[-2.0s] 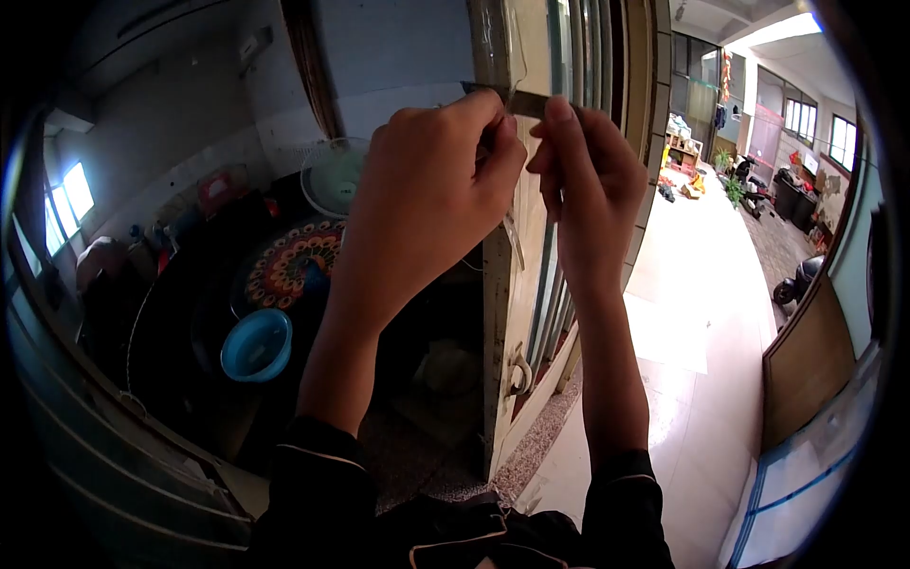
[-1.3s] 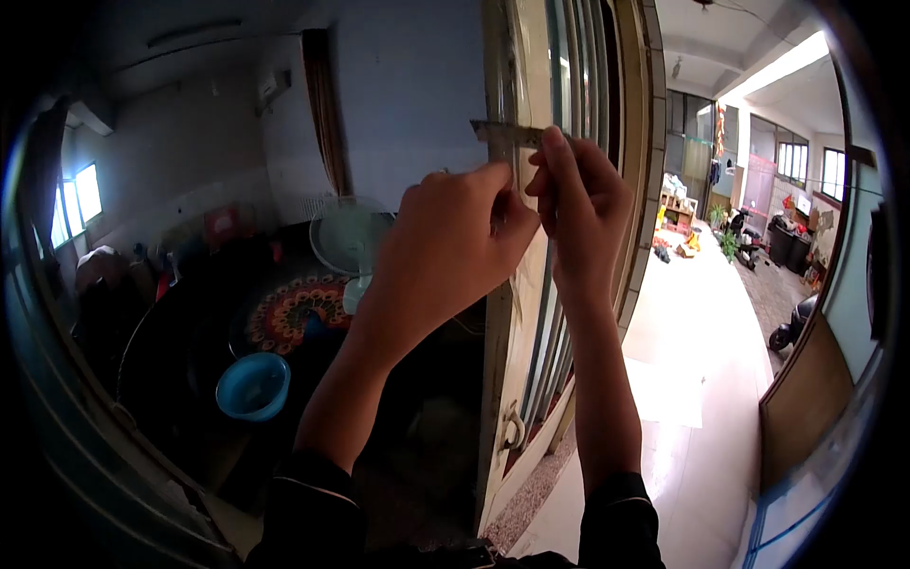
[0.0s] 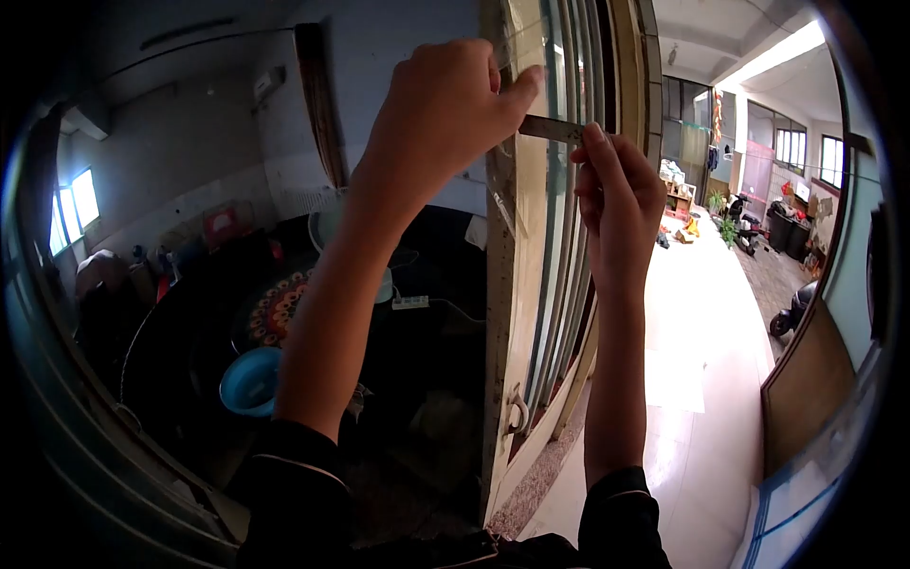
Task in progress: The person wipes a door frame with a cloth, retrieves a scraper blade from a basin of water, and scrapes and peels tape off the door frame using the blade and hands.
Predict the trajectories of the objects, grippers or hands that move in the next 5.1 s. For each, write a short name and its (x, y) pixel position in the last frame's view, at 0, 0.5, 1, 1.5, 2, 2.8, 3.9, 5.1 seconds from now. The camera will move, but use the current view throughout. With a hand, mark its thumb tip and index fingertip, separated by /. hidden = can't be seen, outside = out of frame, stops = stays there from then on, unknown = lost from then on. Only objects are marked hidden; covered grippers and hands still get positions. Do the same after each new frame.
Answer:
metal scraper blade: (552, 129) (531, 93) (527, 46) outside (611, 73) hidden outside outside
long strip of clear tape: (499, 178) (490, 161) (491, 122) (470, 86) (426, 111) hidden hidden hidden
left hand: (511, 70)/(486, 106) (509, 78)/(490, 79) (505, 64)/(485, 94) (486, 26)/(472, 59) (479, 9)/(435, 46) (672, 455)/(672, 447) outside outside
right hand: (599, 132)/(578, 157) (560, 92)/(545, 114) (567, 46)/(544, 67) outside/(519, 8) (661, 80)/(646, 93) unknown

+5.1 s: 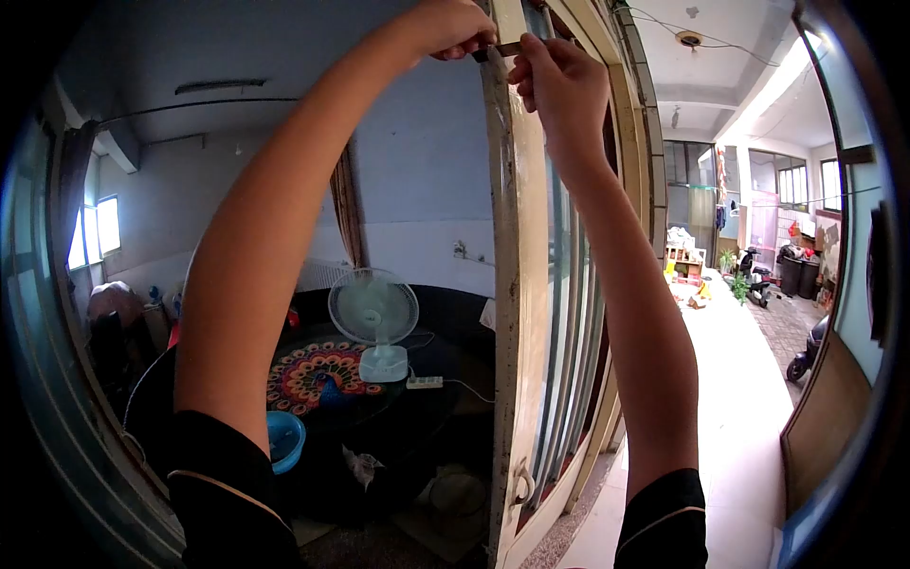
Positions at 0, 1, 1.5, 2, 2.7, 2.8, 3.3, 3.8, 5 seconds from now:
metal scraper blade: (503, 50) (504, 29) (492, 23) (490, 25) outside outside outside outside (676, 128)
short strip of clear tape: (493, 57) (473, 44) (461, 40) (479, 10) outside outside (465, 19) (469, 28) (435, 72)
left hand: (486, 35)/(476, 45) (480, 17)/(468, 30) (479, 9)/(458, 23) (494, 6)/(471, 16) outside outside outside outside (473, 14)/(468, 20)
right hand: (530, 40)/(515, 56) (534, 17)/(518, 40) (516, 9)/(503, 33) (516, 11)/(505, 34) outside/(501, 3) outside outside/(540, 5) outside/(560, 3) (709, 131)/(695, 152)

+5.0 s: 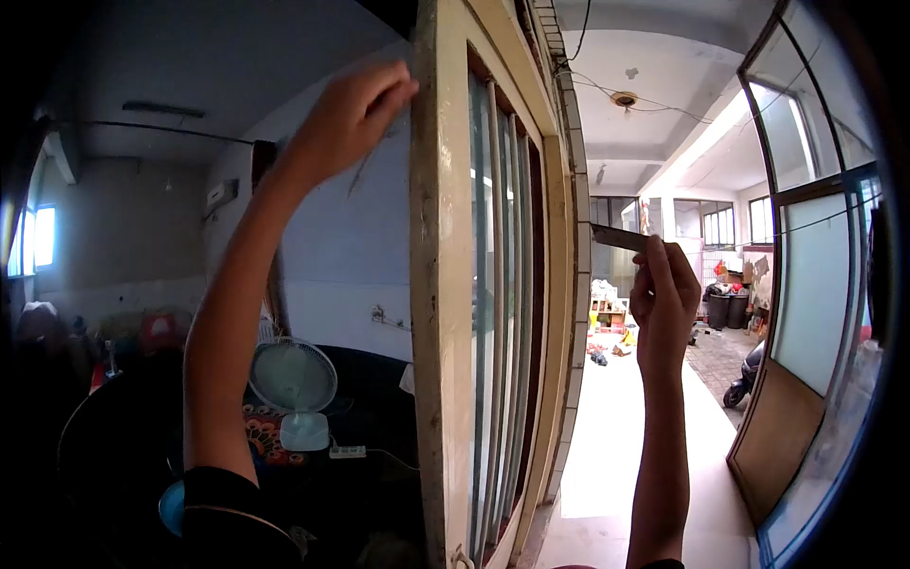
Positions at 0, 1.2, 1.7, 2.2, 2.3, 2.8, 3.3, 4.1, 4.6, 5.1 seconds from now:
metal scraper blade: (621, 239) outside outside hidden hidden hidden hidden hidden hidden hidden
cream wooden door with barred glass and handle: (495, 327) (460, 477) (446, 478) (479, 354) stops
left hand: (414, 99)/(407, 104) (438, 554)/(445, 531) outside/(445, 544) unknown
right hand: (658, 244)/(639, 264) outside unknown

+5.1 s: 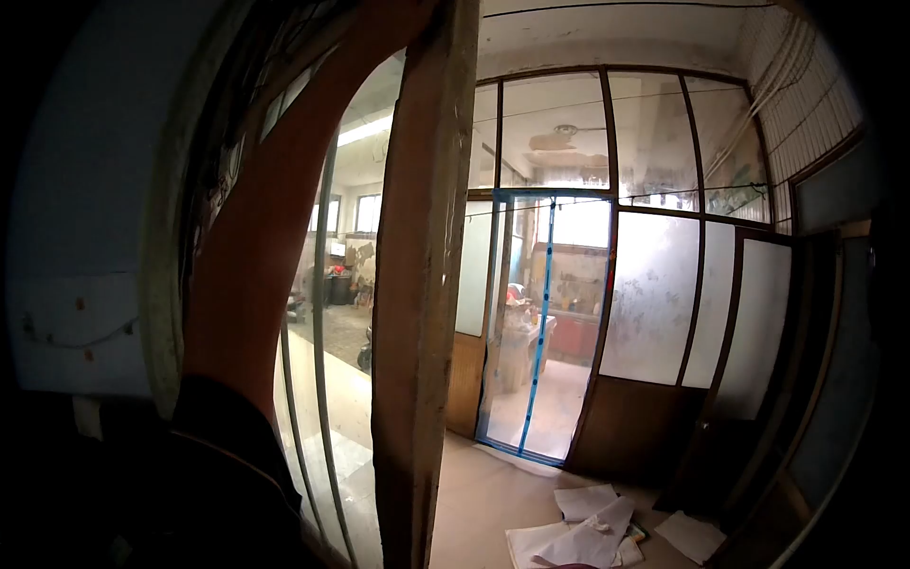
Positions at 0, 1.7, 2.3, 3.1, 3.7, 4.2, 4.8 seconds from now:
cream wooden door with barred glass and handle: (355, 334) (355, 334) (355, 334) (355, 334) (355, 334) (355, 334) (354, 560)
left hand: outside/(415, 5) (286, 517)/(280, 512) outside outside outside outside outside
right hand: (511, 334)/(507, 348) outside outside outside outside outside outside

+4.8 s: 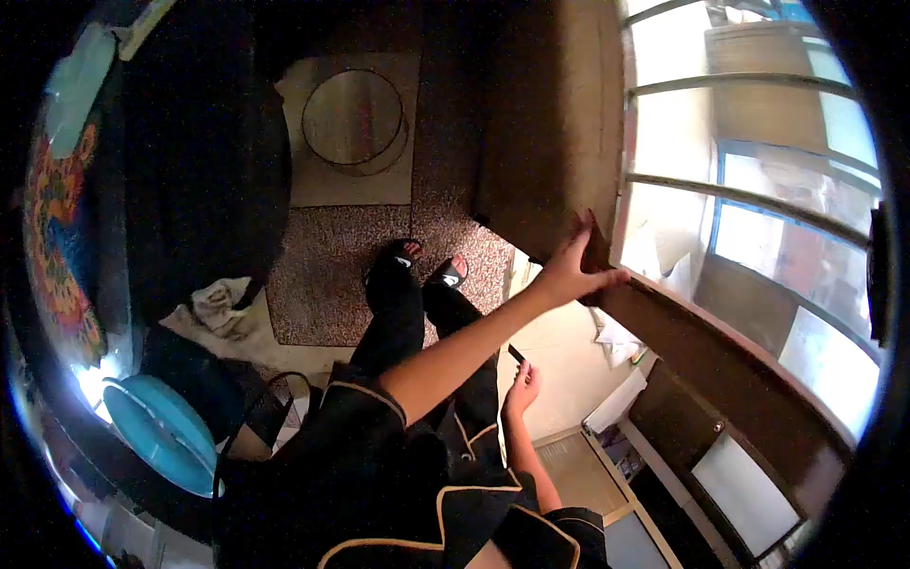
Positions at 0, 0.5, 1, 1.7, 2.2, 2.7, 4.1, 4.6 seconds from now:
metal scraper blade: (516, 356) (549, 390) (564, 379) (606, 348) (641, 323) (741, 232) hidden hidden
cream wooden door with barred glass and handle: (668, 178) (762, 176) (820, 238) (721, 62) hidden hidden hidden hidden
left hand: (626, 283)/(587, 216) (662, 384)/(705, 321) (619, 407)/(678, 378) (439, 364)/(387, 333) (392, 345)/(312, 319) (371, 339)/(315, 363) unknown
right hand: (525, 365)/(521, 366) (558, 400)/(548, 403) (572, 384)/(563, 388) (609, 354)/(598, 359) (662, 273)/(655, 275) (766, 222)/(752, 224) unknown

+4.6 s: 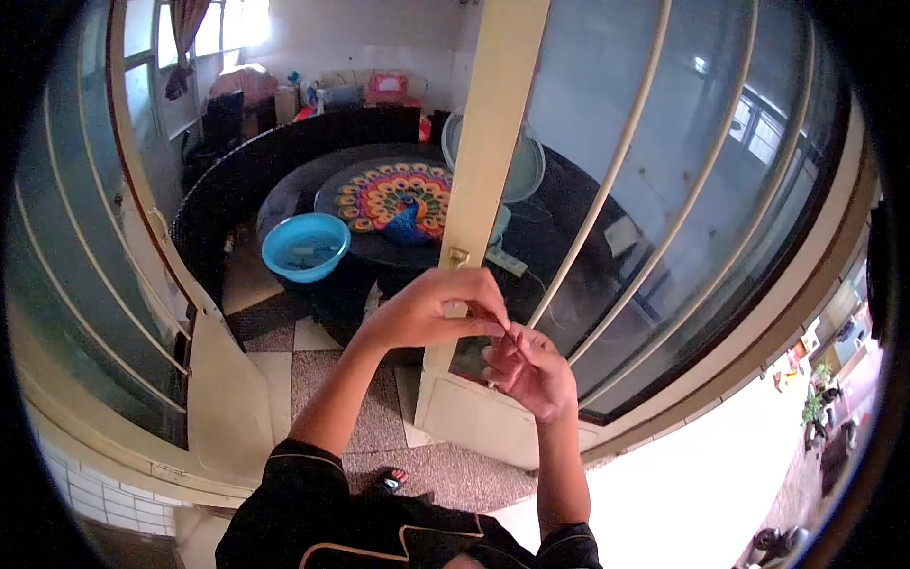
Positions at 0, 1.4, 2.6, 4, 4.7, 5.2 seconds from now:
metal scraper blade: (509, 336) (455, 497) (472, 404) (458, 408) (461, 439) (445, 454)
cream wooden door with barred glass and handle: (611, 242) (611, 242) (611, 242) (494, 409) (471, 412) (468, 419)
left hand: (494, 331)/(499, 318) (429, 263)/(426, 249) (422, 308)/(438, 285) (435, 349)/(442, 340) (426, 361)/(441, 353) (426, 375)/(436, 371)
right hand: (527, 336)/(513, 345) (458, 499)/(457, 498) (463, 413)/(470, 409) (462, 419)/(464, 414) (463, 448)/(462, 443) (447, 461)/(445, 459)

